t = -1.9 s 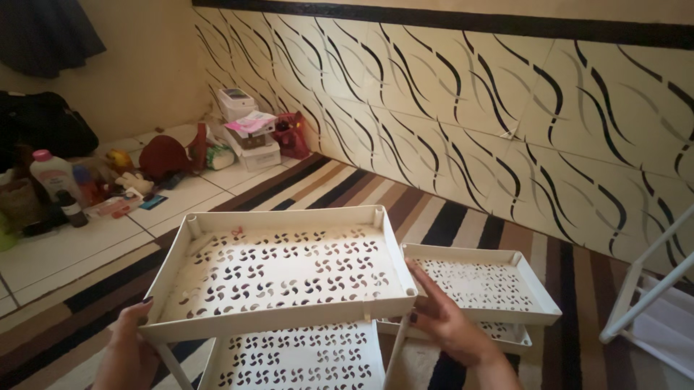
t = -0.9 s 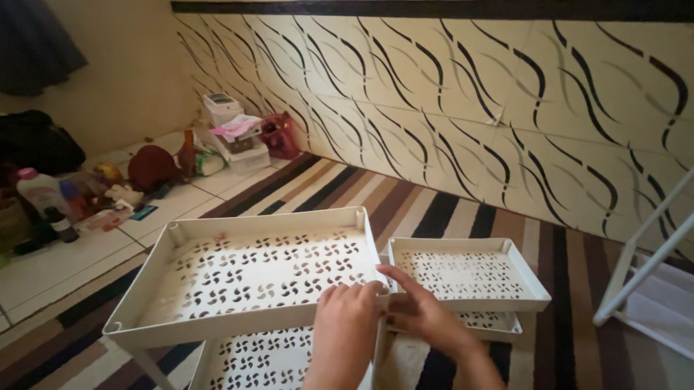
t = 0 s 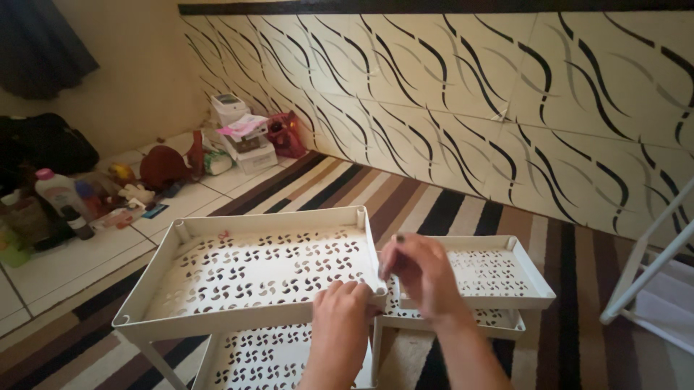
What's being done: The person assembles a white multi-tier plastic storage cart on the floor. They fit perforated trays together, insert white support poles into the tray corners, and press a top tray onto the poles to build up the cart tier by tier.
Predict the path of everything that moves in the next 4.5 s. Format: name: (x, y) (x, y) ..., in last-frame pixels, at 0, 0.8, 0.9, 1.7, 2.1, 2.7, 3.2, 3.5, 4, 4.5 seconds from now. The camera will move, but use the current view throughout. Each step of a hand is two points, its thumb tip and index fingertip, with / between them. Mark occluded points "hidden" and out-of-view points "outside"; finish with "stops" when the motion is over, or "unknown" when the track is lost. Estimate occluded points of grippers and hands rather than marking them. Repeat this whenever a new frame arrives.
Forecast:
white two-tier plastic cart with perforated trays: (264, 297) (266, 283) (268, 285) (266, 291) (268, 297) (265, 306) (262, 306) (265, 311) (269, 316) (261, 315)
left hand: (374, 309)/(368, 303) (361, 295)/(362, 295) (364, 297)/(363, 297) (375, 306)/(370, 303) (375, 318)/(371, 313) (362, 319)/(353, 312) (341, 323)/(336, 327) (350, 330)/(348, 331) (328, 327)/(330, 332) (327, 326)/(325, 331)
right hand: (393, 246)/(391, 252) (360, 218)/(374, 246) (364, 213)/(380, 241) (365, 214)/(378, 243) (364, 226)/(377, 254) (369, 223)/(366, 235) (334, 259)/(344, 211) (333, 287)/(341, 241) (337, 280)/(343, 234) (387, 213)/(398, 179)

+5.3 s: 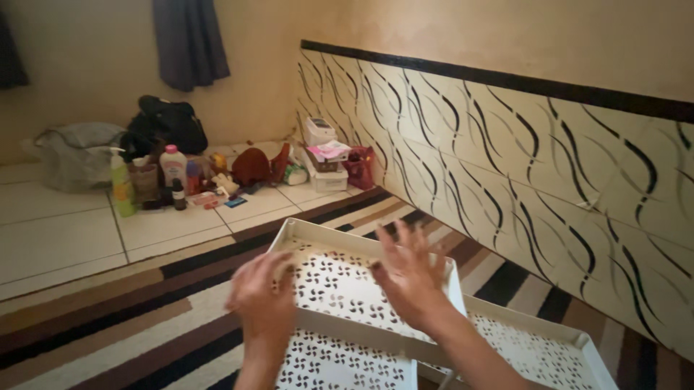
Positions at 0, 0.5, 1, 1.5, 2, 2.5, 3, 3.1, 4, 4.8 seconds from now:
white two-tier plastic cart with perforated trays: (352, 308) (352, 299) (356, 303) (355, 302) (348, 310) (335, 296) (345, 310) (345, 309) (380, 298) (387, 298)
left hand: (288, 272)/(287, 256) (252, 285)/(270, 285) (254, 271)/(271, 272) (249, 276)/(268, 283) (254, 292)/(266, 296) (257, 292)/(271, 281) (260, 290)/(267, 334) (258, 287)/(264, 308) (362, 319)/(347, 290) (358, 357)/(366, 351)
right hand: (371, 267)/(381, 226) (216, 219)/(235, 182) (196, 250)/(219, 218) (358, 315)/(352, 318) (345, 316)/(342, 322) (368, 297)/(365, 298) (403, 298)/(390, 299) (403, 294)/(391, 301) (440, 302)/(422, 270) (365, 323)/(363, 313)

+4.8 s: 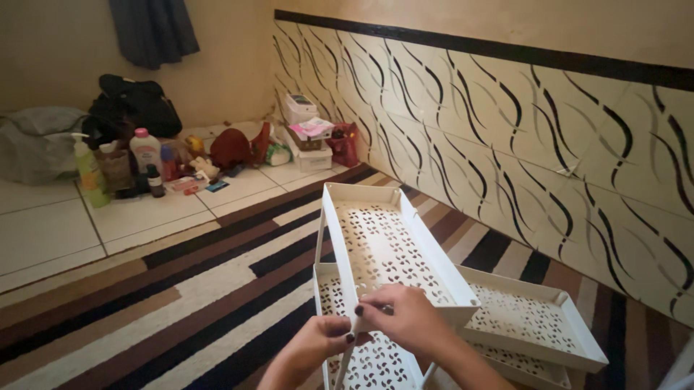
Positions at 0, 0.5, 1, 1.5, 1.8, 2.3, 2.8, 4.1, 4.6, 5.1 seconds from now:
white two-tier plastic cart with perforated trays: (385, 280) (386, 280) (383, 282) (383, 282) (384, 283) (384, 280) (384, 278) (339, 288) (354, 272) (357, 278)
left hand: (358, 343)/(366, 336) (356, 326)/(367, 332) (352, 324)/(360, 324) (350, 293)/(359, 278) (349, 291)/(359, 280) (344, 286)/(357, 271) (344, 281)/(361, 272) (271, 277)/(268, 274) (310, 275)/(315, 271) (269, 307)/(277, 298)
right hand: (364, 308)/(362, 298) (353, 277)/(354, 251) (293, 265)/(308, 211) (300, 283)/(315, 223) (298, 283)/(314, 226) (293, 287)/(308, 230) (295, 294)/(311, 242) (415, 321)/(369, 299) (438, 280)/(408, 264) (414, 286)/(386, 266)

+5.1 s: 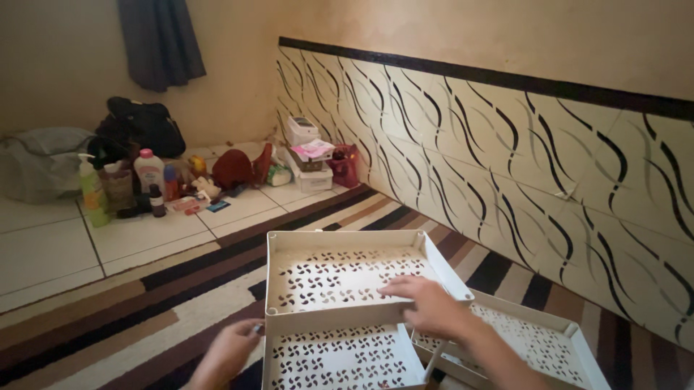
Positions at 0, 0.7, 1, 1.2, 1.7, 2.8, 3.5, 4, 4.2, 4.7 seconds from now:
left hand: (264, 333)/(272, 323) (272, 344)/(284, 332) (274, 359)/(288, 343) (284, 350)/(288, 330) (290, 344)/(282, 291) (295, 349)/(300, 295) (269, 342)/(280, 323) (273, 300)/(276, 273) (271, 290)/(284, 280) (262, 291)/(281, 280)
right hand: (410, 313)/(382, 291) (296, 325)/(270, 306) (260, 293)/(251, 264) (209, 298)/(213, 251) (209, 317)/(213, 268) (211, 329)/(223, 262) (231, 303)/(237, 265) (229, 319)/(242, 263) (230, 313)/(240, 259) (220, 323)/(233, 262)

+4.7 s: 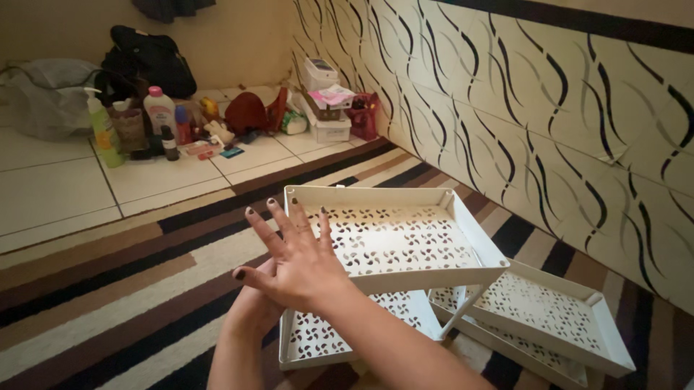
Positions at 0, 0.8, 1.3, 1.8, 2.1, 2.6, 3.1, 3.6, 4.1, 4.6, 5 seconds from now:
white two-tier plastic cart with perforated trays: (377, 263) (380, 265) (379, 264) (381, 265) (377, 268) (339, 233) (362, 241) (386, 266) (381, 272) (360, 257) (362, 257)
left hand: (281, 248)/(300, 237) (289, 247)/(310, 246) (297, 254)/(306, 245) (291, 254)/(306, 250) (289, 252)/(307, 251) (282, 247)/(286, 247) (380, 268)/(370, 253) (318, 254)/(332, 258) (328, 250)/(329, 249) (347, 262)/(338, 251) (368, 265)/(376, 261)
right hand: (238, 280)/(250, 216) (269, 251)/(279, 197) (478, 170)/(495, 145) (471, 200)/(493, 178) (474, 219)/(485, 207) (458, 216)/(467, 207) (402, 250)/(397, 254) (464, 270)/(442, 264) (459, 252)/(444, 238) (431, 258)/(432, 250) (424, 273)/(420, 271)

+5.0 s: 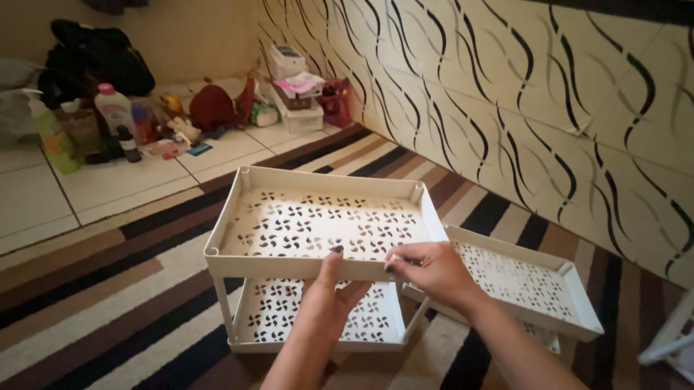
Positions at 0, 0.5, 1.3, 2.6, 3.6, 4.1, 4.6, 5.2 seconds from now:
white two-tier plastic cart with perforated trays: (323, 249) (340, 248) (339, 241) stops
white plastic support pole: hidden hidden hidden (281, 138) (231, 141) (230, 145) (220, 124) (224, 130)
left hand: (335, 256)/(345, 251) (349, 256)/(353, 247) (340, 306)/(343, 299) (243, 232)/(246, 215) (242, 228)/(250, 216) (243, 221)/(242, 213) (242, 217)/(242, 209) (233, 214)/(244, 202)
right hand: (391, 260)/(387, 258) outside/(350, 386) outside (257, 157)/(257, 160) (221, 179)/(226, 181) (214, 175)/(219, 177) (192, 71)/(198, 106) (195, 92)/(217, 115)

